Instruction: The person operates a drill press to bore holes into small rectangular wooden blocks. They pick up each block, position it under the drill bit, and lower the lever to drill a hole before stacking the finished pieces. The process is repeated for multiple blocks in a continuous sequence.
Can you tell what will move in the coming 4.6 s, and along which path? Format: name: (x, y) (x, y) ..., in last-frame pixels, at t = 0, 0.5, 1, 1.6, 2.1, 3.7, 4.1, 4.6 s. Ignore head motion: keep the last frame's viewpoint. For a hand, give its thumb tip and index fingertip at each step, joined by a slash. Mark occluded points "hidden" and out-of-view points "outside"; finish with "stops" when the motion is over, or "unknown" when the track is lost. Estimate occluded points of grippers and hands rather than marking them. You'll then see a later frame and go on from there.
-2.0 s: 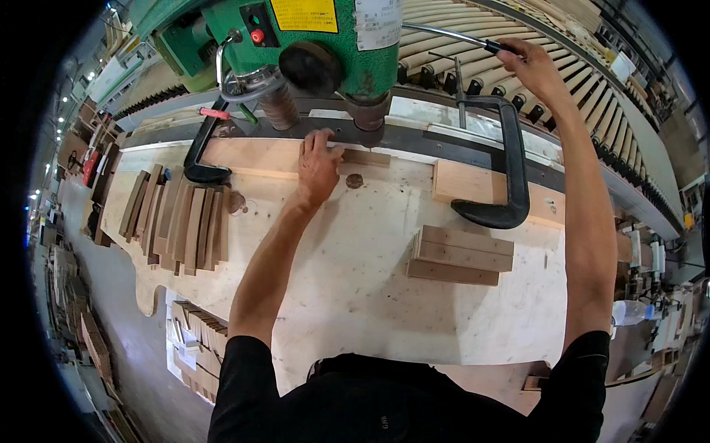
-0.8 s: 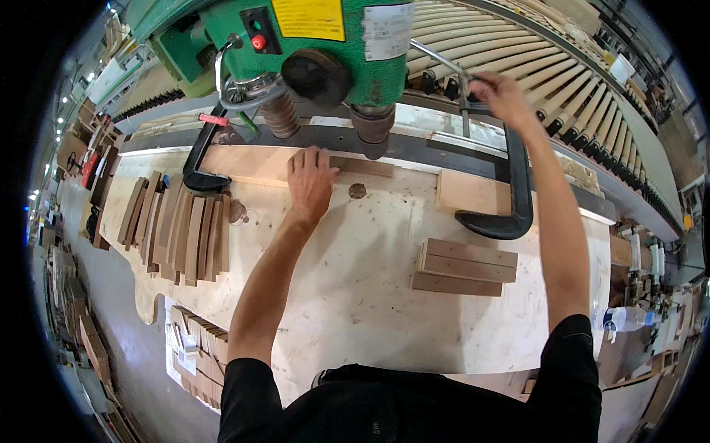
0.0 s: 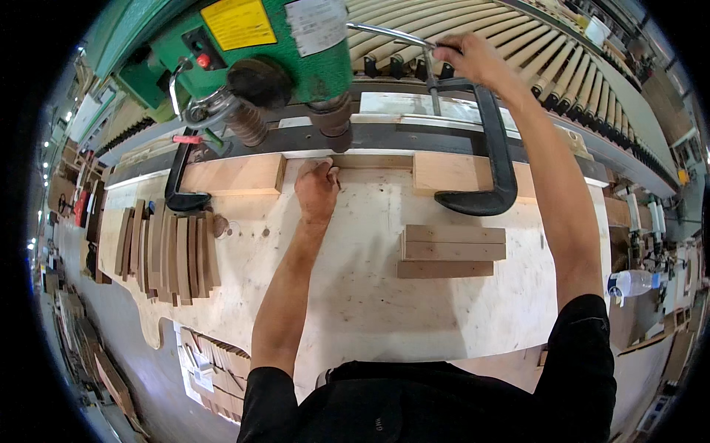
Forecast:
drill press feed lever: (408, 38) (380, 77) (424, 23) (359, 5) hidden (418, 5) (425, 9) hidden
small wooden block: (371, 162) (373, 162) (374, 163) (440, 281) (449, 270) stops
small wooden block: hidden hidden hidden hidden hidden (338, 185) (328, 164) (347, 157)
left hand: (336, 168)/(330, 164) (334, 168)/(335, 165) (335, 173)/(332, 165) (375, 286)/(383, 271) (417, 282)/(379, 233) (330, 190)/(339, 176) (326, 177)/(332, 167) (335, 159)/(325, 137)
right hand: (433, 52)/(438, 49) (361, 85)/(369, 72) (458, 35)/(465, 26) outside outside (452, 5)/outside (464, 16)/(465, 6) (484, 54)/(486, 41)

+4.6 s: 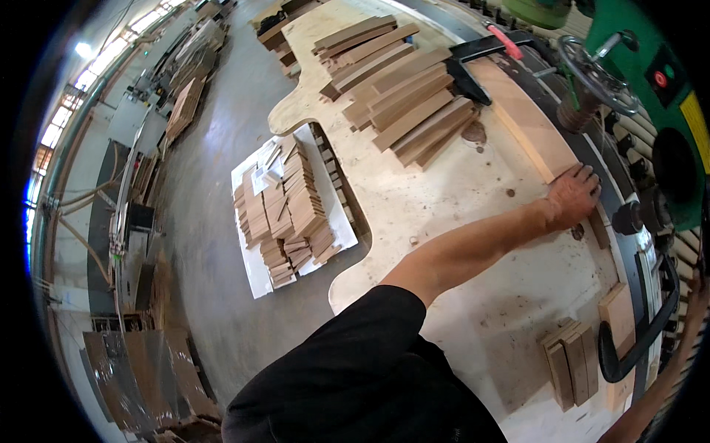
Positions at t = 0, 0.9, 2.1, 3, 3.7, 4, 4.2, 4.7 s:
drill press feed lever: hidden hidden (673, 176) (666, 168) (706, 205) (700, 176) (707, 218) (706, 221)
small wooden block: (595, 219) (598, 222) (585, 212) (582, 211) (562, 373) stops
left hand: (587, 208)/(599, 188) (581, 209)/(587, 191) (567, 182)/(565, 177) (560, 179)/(564, 178) (540, 329)/(558, 332) (544, 340)/(564, 346) (537, 323)/(561, 313) (434, 130)/(432, 121)
right hand: (692, 271)/(699, 265) (657, 232)/(662, 223) (667, 225)/(668, 228) (664, 218)/(668, 220) unknown

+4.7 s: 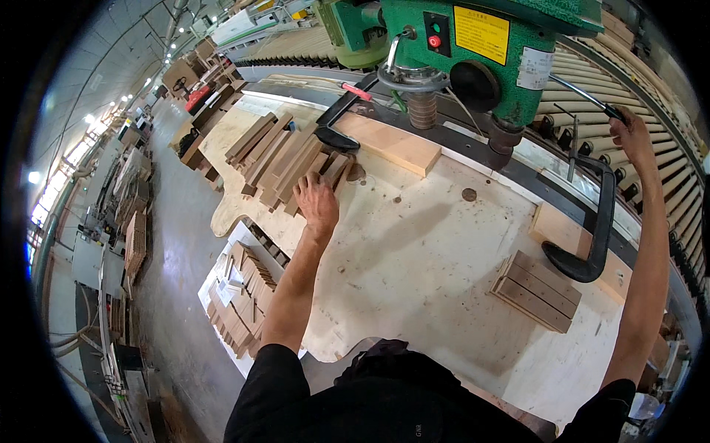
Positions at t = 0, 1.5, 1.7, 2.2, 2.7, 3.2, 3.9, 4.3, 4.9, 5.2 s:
drill press feed lever: (588, 96) (564, 112) (544, 121) (537, 119) (588, 91) (537, 114) (592, 90) (561, 48) hidden hidden
small wooden block: (307, 184) (472, 176) (473, 177) (472, 177) (487, 184) (496, 197) (491, 194) (449, 209) (522, 312) (557, 308)
left hand: (327, 187)/(323, 181) (458, 174)/(455, 167) (459, 174)/(457, 167) (458, 175)/(456, 169) (477, 184)/(461, 167) (471, 186)/(469, 179) (448, 187)/(454, 180) (415, 225)/(418, 217) (480, 361)/(491, 349) (523, 359)/(527, 347)
right hand: (613, 118)/(613, 108) (575, 146)/(582, 136) (542, 145)/(552, 135) (535, 142)/(545, 135) (605, 104)/(613, 100) (550, 143)/(553, 140) (609, 112)/(613, 100) (639, 272)/(640, 264) (616, 328)/(619, 324) (583, 359)/(591, 346)

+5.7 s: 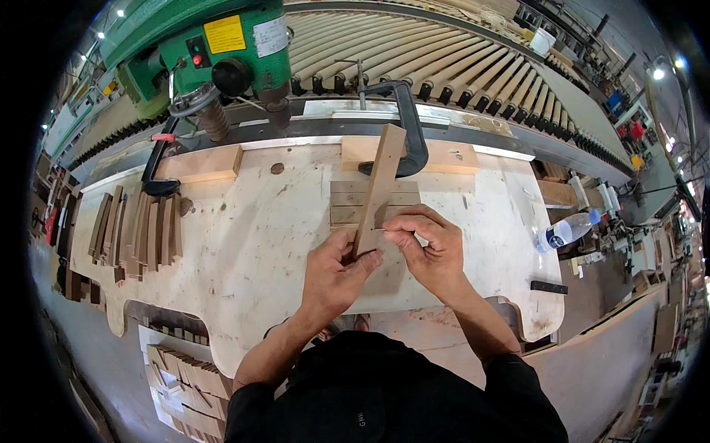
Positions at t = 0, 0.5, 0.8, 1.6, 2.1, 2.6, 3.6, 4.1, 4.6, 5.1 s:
drill press feed lever: hidden hidden hidden hidden hidden hidden outside (324, 20) (328, 44) (331, 63)
small wooden block: (378, 190) (387, 192) (396, 194) (430, 205) (355, 185) (369, 235) stops
small wooden block: hidden hidden hidden hidden hidden hidden (149, 231) (285, 174) (283, 157) (281, 159)
small metal screw: (379, 229) (382, 232) (387, 233) (438, 236) (460, 238) hidden hidden hidden hidden hidden
left hand: (377, 257)/(372, 238) (372, 255)/(365, 233) (375, 257)/(370, 233) (402, 263)/(402, 236) (319, 225)/(323, 212) (331, 247)/(327, 242) (169, 241)/(161, 230) (268, 171)/(267, 167) (270, 158)/(267, 148) (267, 160)/(259, 140)
right hand: (390, 235)/(391, 225) (390, 238)/(394, 228) (394, 239)/(399, 231) (420, 246)/(427, 237) (466, 222)/(464, 220) (474, 195)/(476, 187) outside outside outside (355, 81)/(357, 72)

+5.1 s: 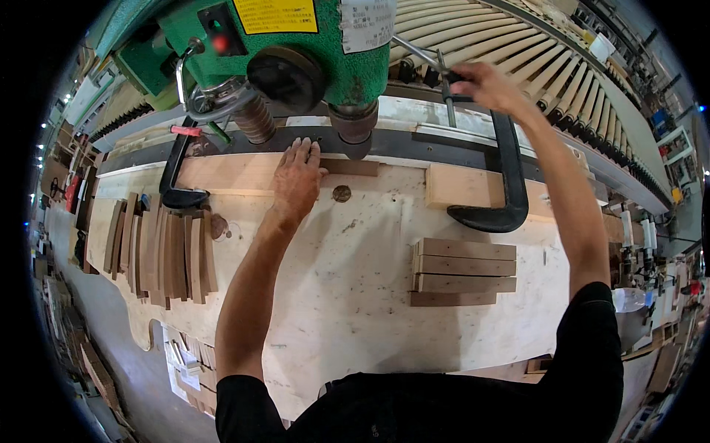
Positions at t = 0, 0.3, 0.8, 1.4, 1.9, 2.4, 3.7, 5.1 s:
drill press feed lever: (427, 59) (404, 85) (450, 35) outside (406, 73) (421, 59) (453, 18) (447, 16)
small wooden block: (342, 167) (348, 166) (345, 165) (387, 170) (389, 170) (389, 169) (460, 301) (460, 301)
red air blow gun: (186, 131) (186, 131) (186, 131) (186, 131) (186, 131) (186, 131) (186, 131) (303, 207)
left hand: (325, 170)/(316, 144) (327, 170)/(320, 143) (327, 171)/(314, 158) (363, 171)/(340, 165) (347, 174)/(345, 168) (346, 175)/(345, 168) (223, 209)/(226, 193) (276, 219)/(274, 212)
right hand: (453, 88)/(453, 74) (389, 97)/(394, 81) (482, 57)/(480, 45) outside (410, 96)/(415, 80) (439, 87)/(441, 74) (497, 26)/(496, 17) (494, 27)/(492, 19)

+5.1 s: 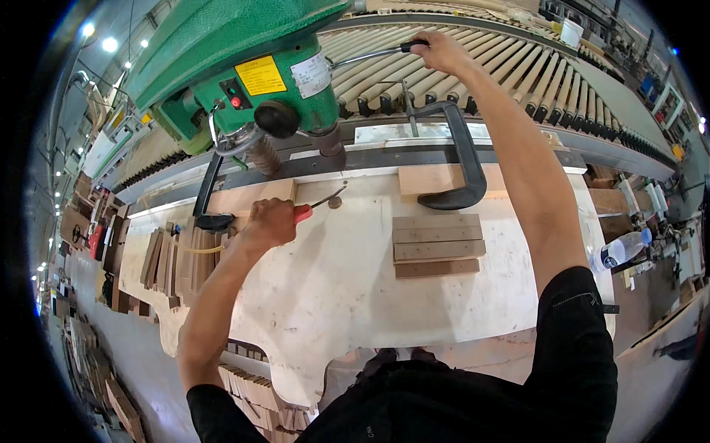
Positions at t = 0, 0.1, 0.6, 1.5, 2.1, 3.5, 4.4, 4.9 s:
drill press feed lever: (379, 53) (380, 54) (393, 54) (420, 55) (415, 52) (385, 56) (360, 115) (375, 48)
red air blow gun: (302, 213) (303, 212) (221, 270) (228, 172) (216, 167) stops
left hand: (283, 227)/(282, 223) (284, 225)/(283, 220) (216, 275)/(219, 268) (221, 176)/(225, 175) (217, 230)/(211, 231) (316, 188)/(315, 179) (320, 191)/(317, 171) (329, 189)/(319, 186)
right hand: (414, 49)/(414, 43) (412, 50)/(413, 44) (421, 51)/(423, 44) (433, 54)/(436, 48) (433, 54)/(441, 45) (418, 60)/(418, 51) (359, 125)/(367, 115) (412, 38)/(411, 32)

